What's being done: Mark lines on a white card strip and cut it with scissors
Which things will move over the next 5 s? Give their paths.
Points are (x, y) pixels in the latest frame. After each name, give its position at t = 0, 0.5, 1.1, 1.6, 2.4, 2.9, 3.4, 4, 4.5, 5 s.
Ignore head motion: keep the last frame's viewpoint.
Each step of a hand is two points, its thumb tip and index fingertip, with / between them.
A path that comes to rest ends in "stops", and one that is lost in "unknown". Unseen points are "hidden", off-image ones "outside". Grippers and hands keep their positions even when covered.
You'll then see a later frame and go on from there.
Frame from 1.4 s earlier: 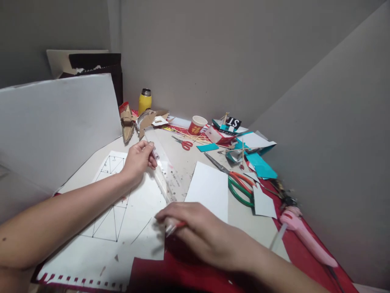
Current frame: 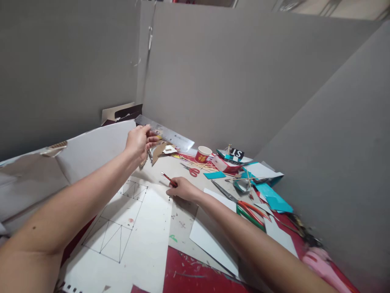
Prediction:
clear plastic ruler: (166, 134) (173, 107) hidden (187, 108) (183, 94) (211, 75) (219, 86) (190, 143) (187, 156) (172, 181)
red pencil: (171, 181) (181, 179) (205, 173) (189, 174) (180, 186) (174, 183) (187, 172) (223, 168) (213, 166) (198, 175)
paper sheet with triangle diagram: (125, 236) (125, 243) (136, 250) (124, 227) (120, 224) (121, 224) (147, 220) (162, 209) stops
left hand: (150, 126)/(150, 129) (147, 96)/(146, 101) unknown
right hand: (166, 192)/(171, 191) (171, 197)/(171, 193) (186, 177)/(189, 171) (177, 182)/(177, 182) (178, 196)/(180, 198) (169, 192)/(169, 189) (178, 178)/(179, 177) (218, 152)/(210, 161) (199, 165)/(197, 165) (189, 181)/(189, 181)

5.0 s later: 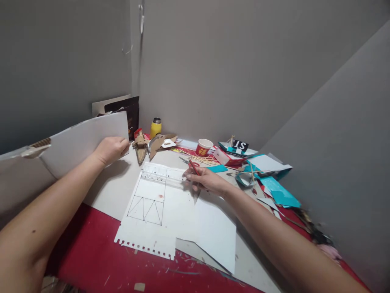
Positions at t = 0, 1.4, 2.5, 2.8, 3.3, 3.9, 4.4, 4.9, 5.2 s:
red pencil: (194, 170) (193, 172) (183, 175) stops
left hand: (127, 149)/(124, 154) (134, 146)/(138, 140) (148, 171)/(148, 172) stops

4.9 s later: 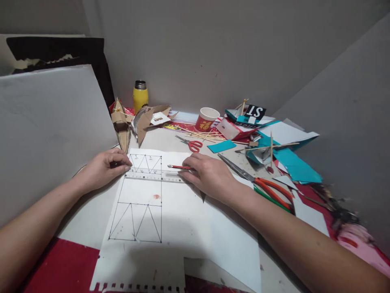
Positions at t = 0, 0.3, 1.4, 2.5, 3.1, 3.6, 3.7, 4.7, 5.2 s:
clear plastic ruler: (158, 174) (158, 175) (159, 174) (262, 180) (258, 217) (246, 209) (253, 210) (237, 201) (239, 203)
red pencil: (182, 168) (183, 167) (190, 169) (292, 170) (295, 216) (278, 207) (290, 206) (254, 194) (253, 202)
paper sheet with triangle diagram: (150, 215) (150, 215) (150, 215) (148, 211) (151, 201) (126, 205) (137, 202) stops
white card strip: (232, 238) (232, 238) (232, 238) (232, 238) (232, 238) (232, 238) (232, 238) (230, 219) (228, 217)
left hand: (130, 167)/(131, 168) (130, 167)/(131, 169) (129, 164)/(129, 166) (126, 161)/(125, 153) (197, 253)/(205, 213) outside/(193, 232) outside/(199, 235) (203, 251)/(213, 219) (210, 248)/(216, 213)
right hand: (183, 171)/(184, 170) (184, 172)/(184, 170) (188, 182)/(182, 170) (268, 184)/(278, 188) (278, 227)/(283, 232) (269, 222)/(268, 223) (280, 220)/(281, 223) (263, 201)/(253, 202) (267, 207)/(260, 211)

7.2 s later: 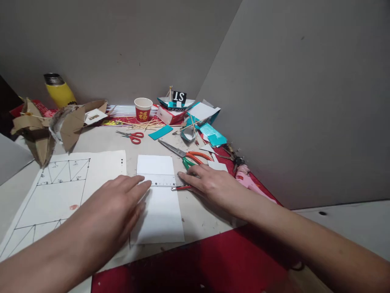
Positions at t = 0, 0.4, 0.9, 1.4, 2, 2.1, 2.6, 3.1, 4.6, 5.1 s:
red pencil: (185, 188) (193, 185) (265, 189) (208, 242) (212, 168) (213, 165) (231, 167) (175, 224) (174, 199) (173, 201)
small white card scrap: (218, 167) (218, 167) (218, 167) (218, 167) (220, 172) (220, 172) stops
left hand: (143, 201)/(154, 187) (148, 180)/(157, 180) (147, 182)/(156, 179) unknown
right hand: (194, 182)/(180, 176) (195, 184)/(185, 174) (256, 174)/(210, 189) (187, 235)/(169, 220) (198, 165)/(192, 162) (198, 165)/(193, 162) (211, 157)/(204, 149) (168, 231)/(155, 232) (149, 196)/(146, 200) (147, 196)/(144, 199)

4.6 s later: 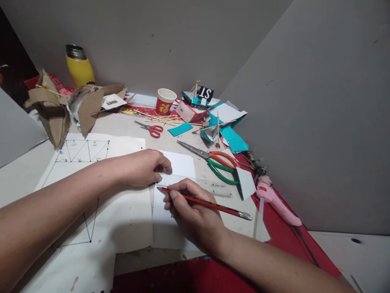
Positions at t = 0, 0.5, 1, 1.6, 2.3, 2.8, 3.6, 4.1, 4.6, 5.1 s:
red pencil: (204, 203) (203, 204) (202, 206) (202, 203) (269, 205) (263, 215) (249, 214) (247, 217) stops
left hand: (157, 177)/(170, 176) (157, 178)/(169, 176) (156, 177)/(169, 176) (157, 177)/(168, 176) (158, 177)/(171, 177) (167, 174)/(178, 183) (165, 180)/(176, 184) stops
right hand: (171, 195)/(169, 198) (169, 194)/(167, 197) (170, 194)/(167, 200) (170, 194)/(167, 200) (206, 186)/(203, 187) (222, 199)/(217, 200) (214, 199)/(209, 198) (213, 199)/(207, 198) stops

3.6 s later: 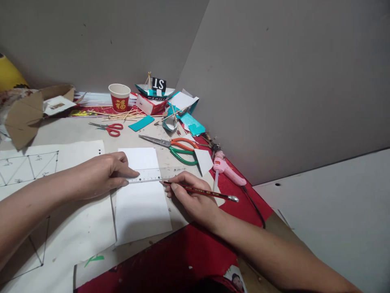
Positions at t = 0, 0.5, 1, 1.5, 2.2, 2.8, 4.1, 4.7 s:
clear plastic ruler: (154, 175) (154, 175) (154, 174) (154, 174) (154, 174) (155, 174) (158, 171) (151, 153)
red pencil: (199, 190) (198, 194) (196, 197) (196, 195) (196, 195) (197, 195) (198, 178) (185, 156)
left hand: (125, 180)/(139, 180) (125, 180)/(139, 181) (125, 180)/(139, 180) (124, 179)/(139, 180) (125, 180)/(140, 179) (125, 180)/(140, 180) (114, 153)/(121, 147) (104, 148)/(115, 137)
right hand: (172, 185)/(168, 186) (171, 186)/(166, 187) (172, 186)/(166, 188) (171, 186)/(166, 189) (171, 187)/(166, 188) (172, 186)/(166, 187) (182, 173)/(170, 156) (172, 155)/(160, 144)

